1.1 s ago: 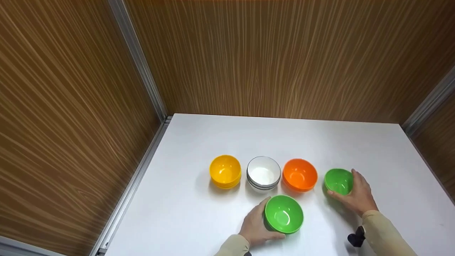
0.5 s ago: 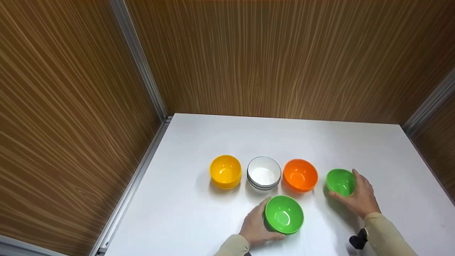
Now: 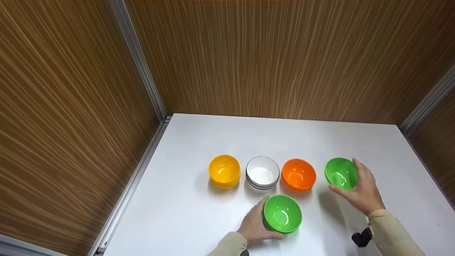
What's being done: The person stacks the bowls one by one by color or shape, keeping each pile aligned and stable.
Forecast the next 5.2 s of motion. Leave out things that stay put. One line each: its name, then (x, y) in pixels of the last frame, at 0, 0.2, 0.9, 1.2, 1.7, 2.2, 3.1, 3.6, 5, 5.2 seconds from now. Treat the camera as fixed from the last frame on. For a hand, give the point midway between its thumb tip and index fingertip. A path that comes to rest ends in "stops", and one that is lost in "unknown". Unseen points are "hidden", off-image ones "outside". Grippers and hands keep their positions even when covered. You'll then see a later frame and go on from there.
green plastic bowl: (341, 174) (336, 173) (303, 189) (293, 196) (283, 208) (281, 211) (283, 212) (283, 213) (326, 205) (334, 199)
green plastic bowl stack: (282, 214) (282, 216) (282, 216) (282, 216) (282, 216) (282, 217) (283, 218) (283, 218) (325, 211) (332, 206)
left hand: (279, 212) (278, 211) (269, 195) (269, 193) (271, 197) (273, 202) (277, 212) (278, 213) (262, 212) (256, 211)
right hand: (344, 170) (339, 170) (306, 187) (295, 195) (286, 207) (283, 210) (292, 213) (292, 213) (337, 208) (344, 202)

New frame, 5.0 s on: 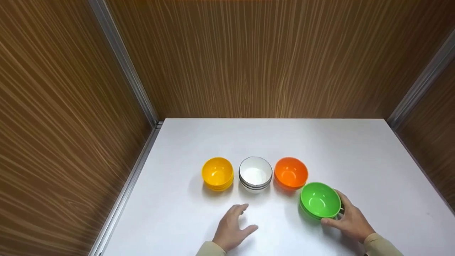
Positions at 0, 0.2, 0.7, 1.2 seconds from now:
green plastic bowl: (320, 201) (327, 195) (334, 182) (332, 175)
green plastic bowl stack: (318, 207) (325, 201) (332, 188) (330, 181)
left hand: (258, 212) (251, 211) (249, 213) (248, 214)
right hand: (330, 203) (337, 197) (345, 184) (341, 177)

